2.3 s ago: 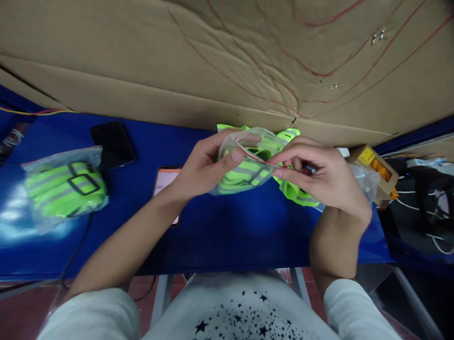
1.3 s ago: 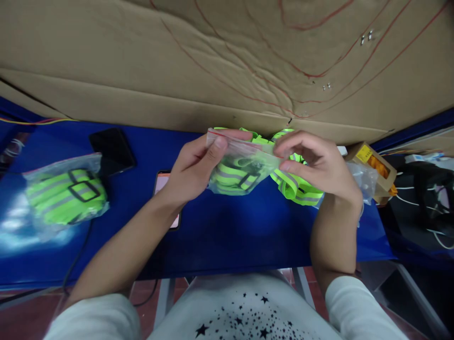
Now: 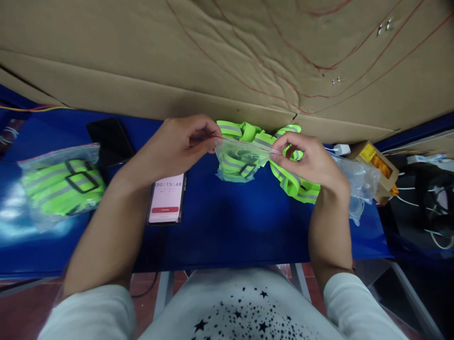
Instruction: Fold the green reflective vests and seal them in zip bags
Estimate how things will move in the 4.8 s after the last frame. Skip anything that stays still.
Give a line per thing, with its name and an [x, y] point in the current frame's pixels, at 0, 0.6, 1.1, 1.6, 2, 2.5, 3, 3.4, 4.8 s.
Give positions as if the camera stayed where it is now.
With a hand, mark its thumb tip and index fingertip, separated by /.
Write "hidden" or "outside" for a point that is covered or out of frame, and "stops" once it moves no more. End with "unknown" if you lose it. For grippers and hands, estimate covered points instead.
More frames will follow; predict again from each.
green reflective vest in a zip bag: [240, 161] [240, 162] [241, 163] [242, 164] [240, 167] [240, 169] [244, 177] [251, 200] hidden
left hand: [224, 143]/[221, 142] [225, 145]/[224, 144] [226, 146]/[225, 145] [231, 148]/[231, 148] [242, 155]/[241, 155] [244, 158]/[244, 158] [241, 165]/[242, 164] [250, 203]/[249, 206] unknown
right hand: [272, 156]/[275, 157] [271, 157]/[271, 155] [271, 160]/[270, 158] [267, 160]/[267, 159] [261, 160]/[260, 159] [251, 160]/[252, 162] [246, 169]/[247, 169] [282, 209]/[281, 205] [282, 235]/[275, 235]

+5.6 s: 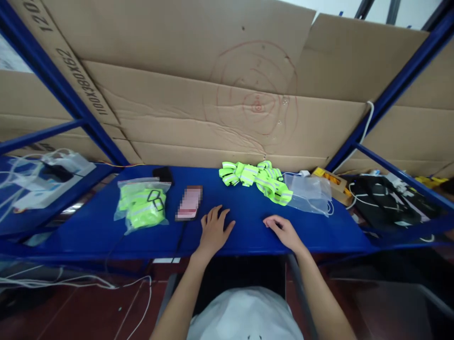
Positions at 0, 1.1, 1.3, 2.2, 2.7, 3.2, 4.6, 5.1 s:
green reflective strap vest: [270, 185] [267, 191] [267, 192] [253, 221] [261, 219] [255, 213] [254, 235] [251, 245]
left hand: [232, 221]/[231, 212] [252, 205]/[254, 186] [253, 201]/[252, 184] [255, 183]/[260, 195] [260, 196]/[260, 188] [255, 188]/[254, 186] [212, 172]/[222, 181] unknown
right hand: [269, 222]/[265, 225] [256, 201]/[253, 191] [257, 198]/[254, 187] [264, 195]/[263, 190] [267, 184]/[262, 186] [265, 192]/[263, 190] [285, 176]/[279, 177] [391, 173]/[365, 176]

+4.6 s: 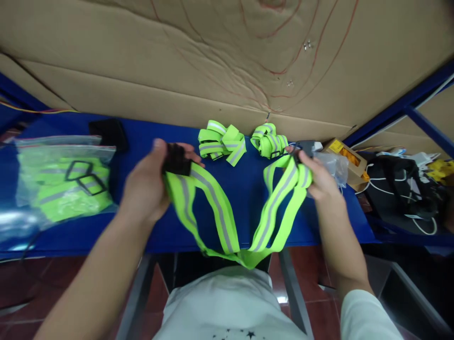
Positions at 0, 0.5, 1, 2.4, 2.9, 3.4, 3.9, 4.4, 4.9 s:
green reflective strap vest: [240, 247] [237, 228] [224, 195] [243, 211] [244, 203] [239, 208] [250, 200] [254, 194] [246, 191]
right hand: [297, 151]/[285, 151] outside/[441, 169] [360, 190]/[364, 169] [260, 247]/[259, 170] [257, 210]/[256, 198] [252, 217]/[253, 211] [255, 184]/[253, 174] [262, 146]/[262, 167] [259, 156]/[257, 153]

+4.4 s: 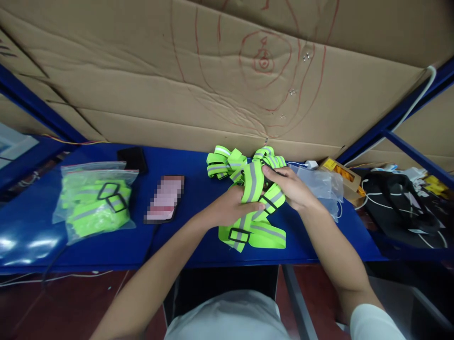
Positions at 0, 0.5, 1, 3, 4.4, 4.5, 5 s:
green reflective strap vest: [255, 208] [249, 206] [249, 203] [251, 197] [250, 189] [257, 178] [250, 173]
left hand: [266, 205]/[266, 203] [260, 201]/[264, 192] [262, 208]/[268, 205] [254, 207]/[257, 201] [257, 193]/[262, 185] [257, 196]/[259, 186] [252, 197]/[247, 154]
right hand: [260, 167]/[261, 184] [259, 175]/[257, 172] [252, 180]/[251, 178] [243, 164]/[240, 165] [249, 174]/[247, 150] [257, 168]/[255, 145] [247, 178]/[241, 152]

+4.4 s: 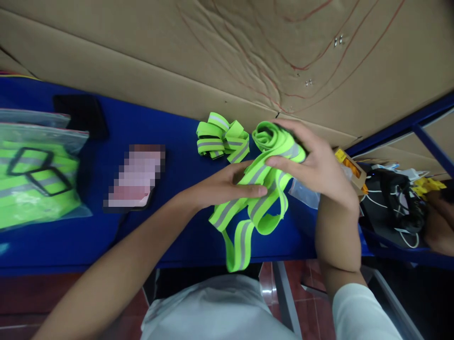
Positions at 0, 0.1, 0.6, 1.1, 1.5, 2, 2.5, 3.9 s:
green reflective strap vest: [261, 184] [272, 170] [268, 163] [261, 170] [259, 177] [262, 168] [254, 172] [262, 150]
left hand: [273, 193]/[274, 178] [268, 194]/[269, 178] [268, 200]/[265, 132] [270, 199]/[269, 176] [267, 200]/[266, 189] [263, 173]/[254, 172] [267, 197]/[267, 185] [262, 192]/[261, 164]
right hand: [265, 164]/[265, 126] [278, 157]/[278, 121] [264, 171]/[259, 129] [256, 160]/[271, 114] [263, 152]/[264, 156] [258, 158]/[263, 134] [250, 160]/[255, 138] [258, 148]/[265, 107]

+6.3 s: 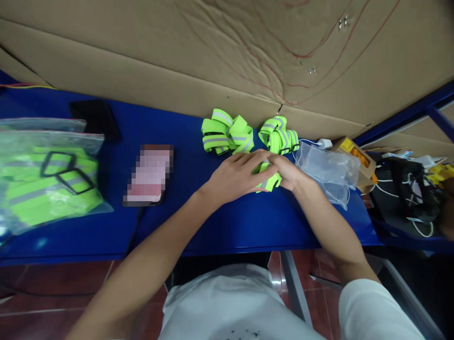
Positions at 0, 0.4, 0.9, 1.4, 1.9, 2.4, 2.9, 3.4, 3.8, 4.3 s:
green reflective strap vest: [268, 177] [254, 163] [254, 164] [252, 160] [263, 184] [255, 178] [253, 162] [257, 155] [263, 159] [262, 160]
clear zip bag: [328, 167] [328, 167] [328, 167] [323, 146] [271, 139] [269, 137] [274, 131] [264, 103] [262, 104] [249, 119]
left hand: [262, 184]/[275, 166] [264, 162]/[253, 153] [265, 164]/[256, 155] [261, 154]/[256, 150] [274, 190]/[268, 170] [270, 177]/[265, 169] [261, 155]/[247, 149] [257, 149]/[250, 141] [262, 157]/[258, 145] [270, 166]/[262, 147]
right hand: [255, 158]/[251, 157] [264, 168]/[260, 160] [278, 158]/[279, 156] [298, 156]/[299, 157] [274, 167]/[267, 166] [274, 170]/[265, 168] [276, 172]/[267, 167] [262, 171]/[265, 153] [266, 164]/[264, 155] [262, 169]/[271, 155]

